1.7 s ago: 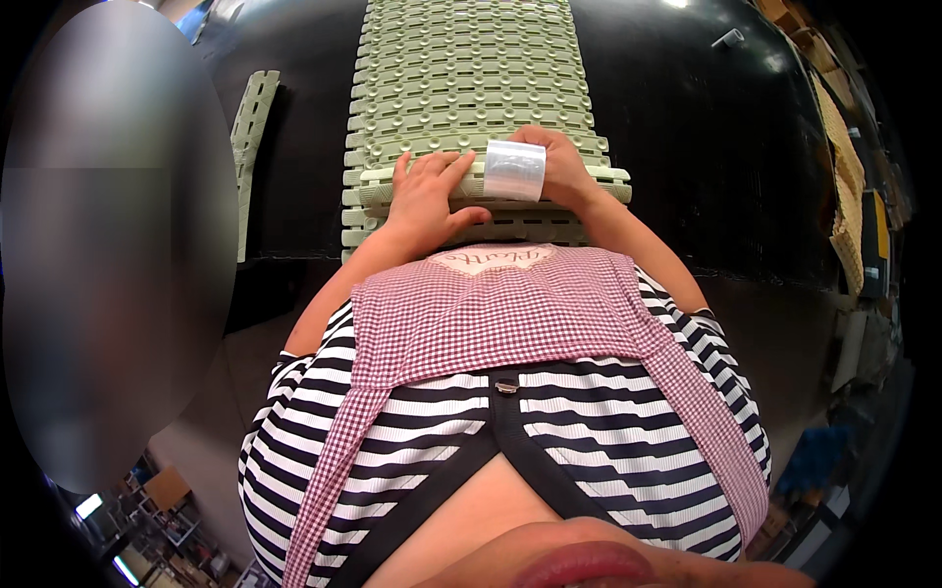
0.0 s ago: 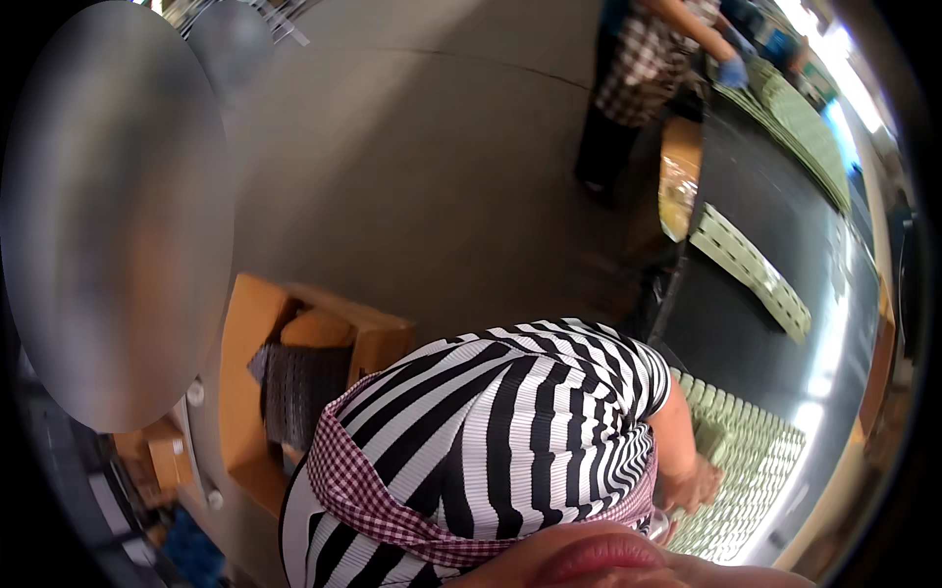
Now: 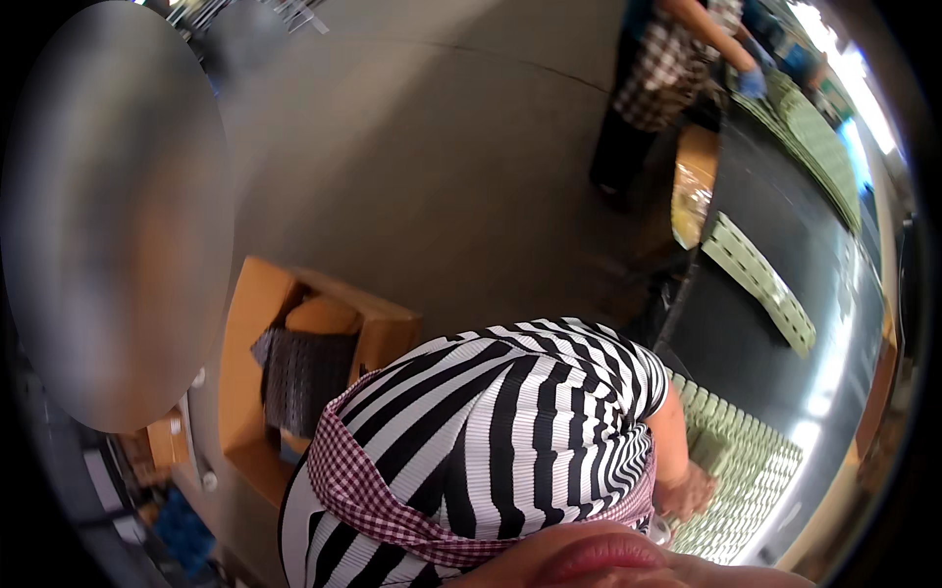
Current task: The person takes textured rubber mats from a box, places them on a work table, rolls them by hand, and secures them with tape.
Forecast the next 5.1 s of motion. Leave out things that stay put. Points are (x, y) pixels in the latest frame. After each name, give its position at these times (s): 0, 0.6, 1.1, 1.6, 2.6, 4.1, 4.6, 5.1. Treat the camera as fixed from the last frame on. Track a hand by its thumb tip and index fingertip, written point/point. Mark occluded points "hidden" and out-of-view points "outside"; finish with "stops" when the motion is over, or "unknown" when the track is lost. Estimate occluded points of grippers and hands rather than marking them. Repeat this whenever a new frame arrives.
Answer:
roll of clear tape: (656, 531) (654, 536) (653, 541) (685, 541) (678, 549) (696, 551) (688, 536) outside
rolled green rubber mat: (702, 473) (691, 496) (682, 514) (698, 511) (673, 512) (697, 520) stops
left hand: (664, 511)/(682, 510) (694, 481)/(711, 490) (676, 490)/(692, 509) (686, 499)/(709, 516) (668, 505)/(672, 510) (681, 498)/(708, 514) (687, 511)/(698, 521) (680, 520)/(710, 516)
right hand: (673, 500)/(684, 492) (709, 473)/(717, 464) (660, 533)/(675, 532) (689, 542)/(701, 529) (677, 537)/(686, 533) (700, 535)/(709, 531) (687, 531)/(695, 525) outside

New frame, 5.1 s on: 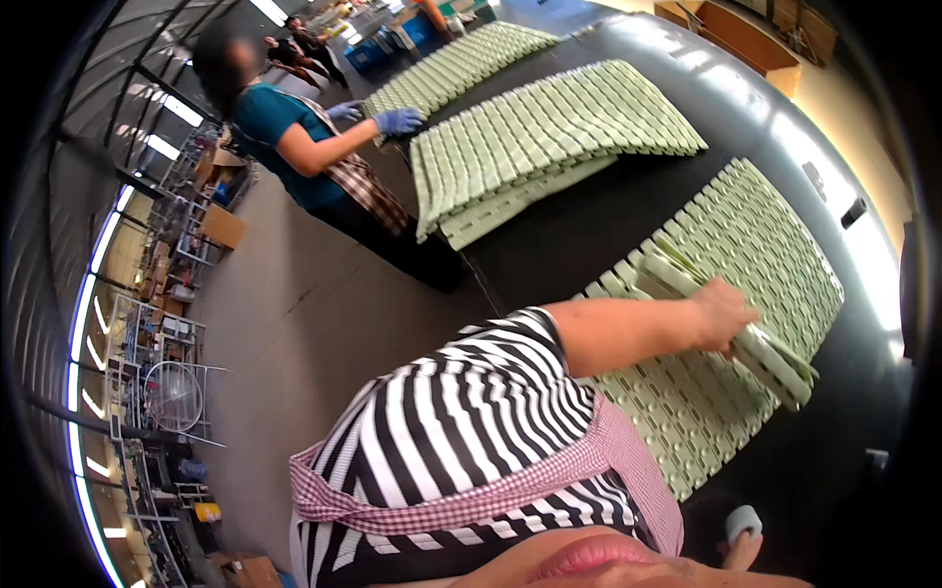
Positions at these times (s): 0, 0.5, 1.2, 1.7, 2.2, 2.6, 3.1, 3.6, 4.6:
rolled green rubber mat: (729, 323) (569, 234) (552, 234) stops
green rubber mat: (545, 135) (545, 135) (545, 135) (537, 136) (550, 136) (532, 77) (537, 270) (568, 180) (721, 336)
left hand: (723, 352)/(742, 309) (587, 254)/(568, 218) (567, 307)/(568, 299) (399, 198)/(421, 206) (444, 188)/(451, 192) (431, 48)/(434, 50) (345, 266)/(358, 218) (365, 299)/(353, 214) (613, 310)/(604, 280)
right hand: (747, 521)/(750, 514) (749, 524)/(746, 518) (748, 533)/(739, 532) (714, 498)/(728, 492) (693, 469)/(703, 458) (648, 258)/(633, 255) (648, 211)/(635, 209) (746, 18)/(736, 4) (738, 449)/(750, 454)

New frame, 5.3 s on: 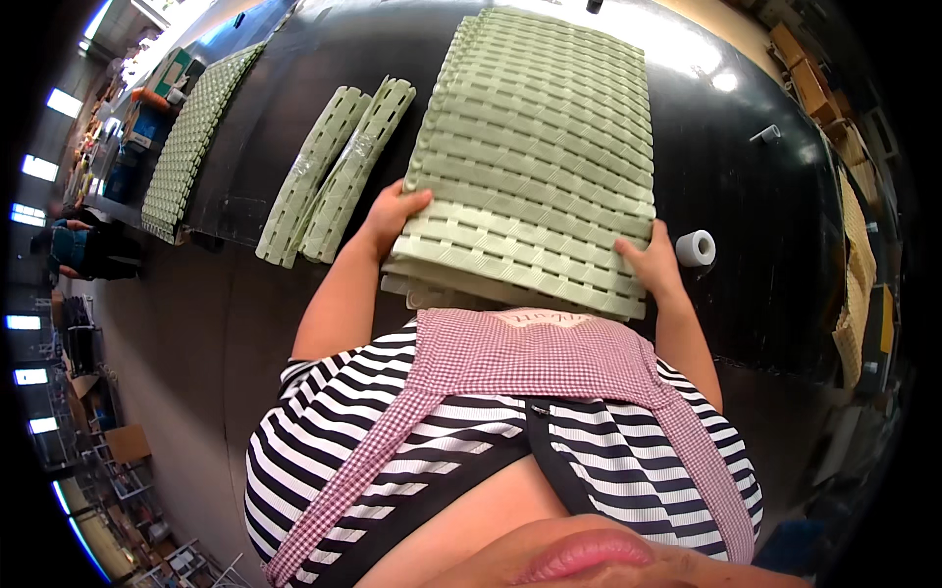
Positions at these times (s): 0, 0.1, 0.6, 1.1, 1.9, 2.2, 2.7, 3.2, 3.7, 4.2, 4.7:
green rubber mat: (537, 154) (541, 165) (538, 160) (534, 160) outside (685, 9) (529, 145) (525, 149) (513, 156) (528, 144) (524, 151)
left hand: (433, 190)/(439, 186) (432, 219)/(424, 207) (443, 261)/(436, 236) (454, 302)/(466, 273) outside unknown
right hand: (619, 241)/(646, 222) (613, 257)/(645, 234) (588, 305)/(604, 271) (596, 295)/(593, 287) unknown

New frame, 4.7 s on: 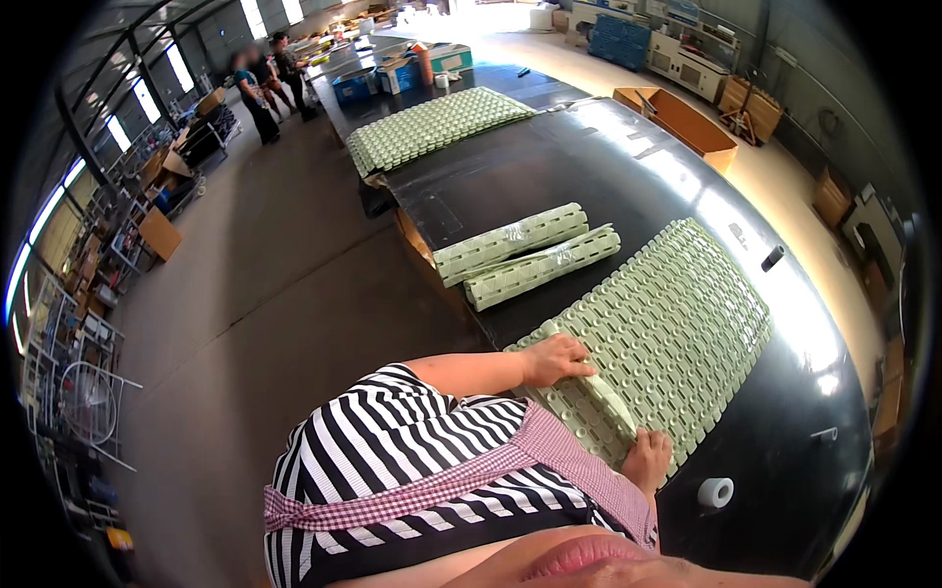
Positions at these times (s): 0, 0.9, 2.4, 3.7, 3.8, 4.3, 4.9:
green rubber mat: (662, 345) (655, 341) (680, 325) (652, 359) (656, 349) (683, 329) (626, 392)
left hand: (569, 372)/(591, 371) (592, 364)/(594, 356) (680, 318)/(678, 294) (652, 360)/(662, 336) (665, 341)/(669, 328) (656, 347)/(684, 325) (603, 389)/(625, 376)
right hand: (634, 445)/(641, 429) (653, 444)/(656, 439) (691, 374)/(708, 363) (669, 402)/(685, 386) (647, 402)/(670, 379) (681, 349)/(704, 332) (620, 424)/(652, 390)

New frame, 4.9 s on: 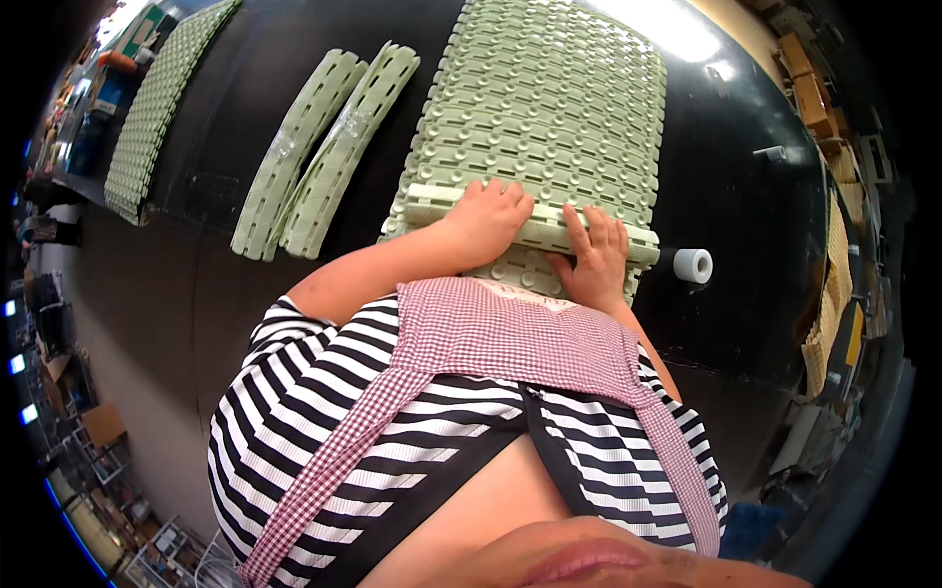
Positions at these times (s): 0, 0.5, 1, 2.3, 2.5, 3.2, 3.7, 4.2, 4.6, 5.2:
roll of clear tape: (692, 266) (692, 266) (692, 266) (566, 194) (562, 213) (560, 170) (544, 199) (585, 58) (575, 207) (583, 66)
green rubber mat: (537, 223) (542, 174) (549, 164) (544, 221) (545, 220) (537, 205) (559, 146) (567, 96) (559, 136) (554, 97)
left hand: (507, 231)/(523, 200) (542, 201)/(553, 147) (520, 185)/(542, 137) (564, 223)/(586, 188) (563, 209)/(568, 198) (495, 202)/(506, 179) (519, 148)/(545, 106) (529, 102)/(556, 67) (521, 144)/(520, 106) (529, 129)/(539, 101)
right hand: (553, 256)/(568, 205) (557, 158)/(569, 118) (722, 240)/(735, 226) (562, 183)/(550, 175) (547, 198)/(551, 170) (562, 149)/(548, 139) (535, 185)/(546, 157) (582, 61)/(579, 55) (554, 205)/(560, 175) (573, 64)/(565, 56)

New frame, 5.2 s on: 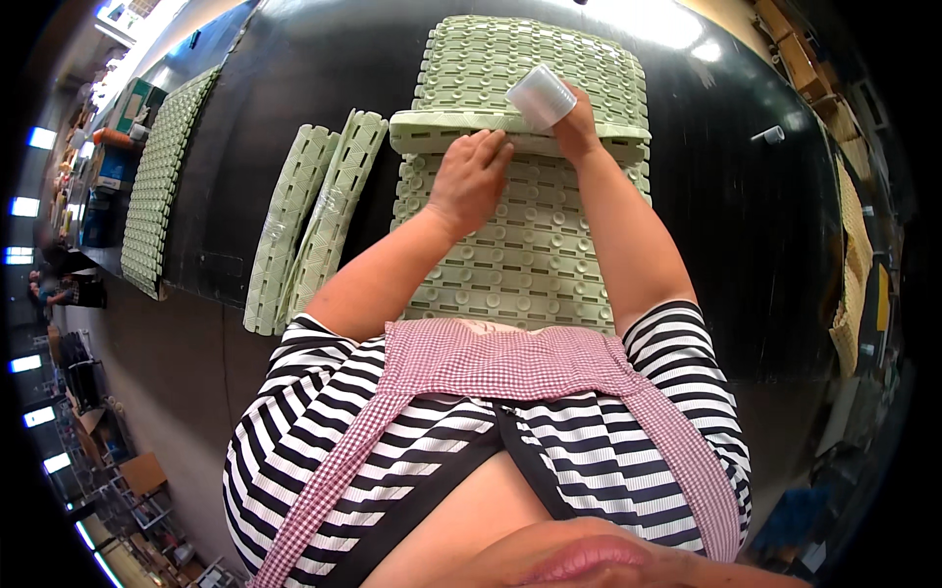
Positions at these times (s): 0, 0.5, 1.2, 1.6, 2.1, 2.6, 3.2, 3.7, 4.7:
roll of clear tape: (540, 97) (511, 119) (707, 296) (706, 304) stops
green rubber mat: (518, 137) (520, 94) (285, 220) (284, 228) stops
green rubber mat: (527, 169) (527, 169) (527, 169) (520, 211) (520, 211) (525, 188) (523, 215) (524, 209) (519, 193)
left hand: (500, 175)/(505, 143) (505, 103)/(503, 79) (293, 221)/(265, 203) (421, 312)/(399, 285) (417, 308)/(397, 271) (461, 281)/(463, 244) (450, 311)/(458, 297) (455, 282)/(448, 276) (487, 287)/(481, 241)
right hand: (532, 94)/(524, 86) (519, 125)/(509, 119) (723, 295)/(708, 304) (616, 333)/(642, 313) (631, 326)/(636, 296) (585, 290)/(587, 259) (578, 320)/(574, 306) (579, 299)/(580, 285) (570, 292)/(581, 252)

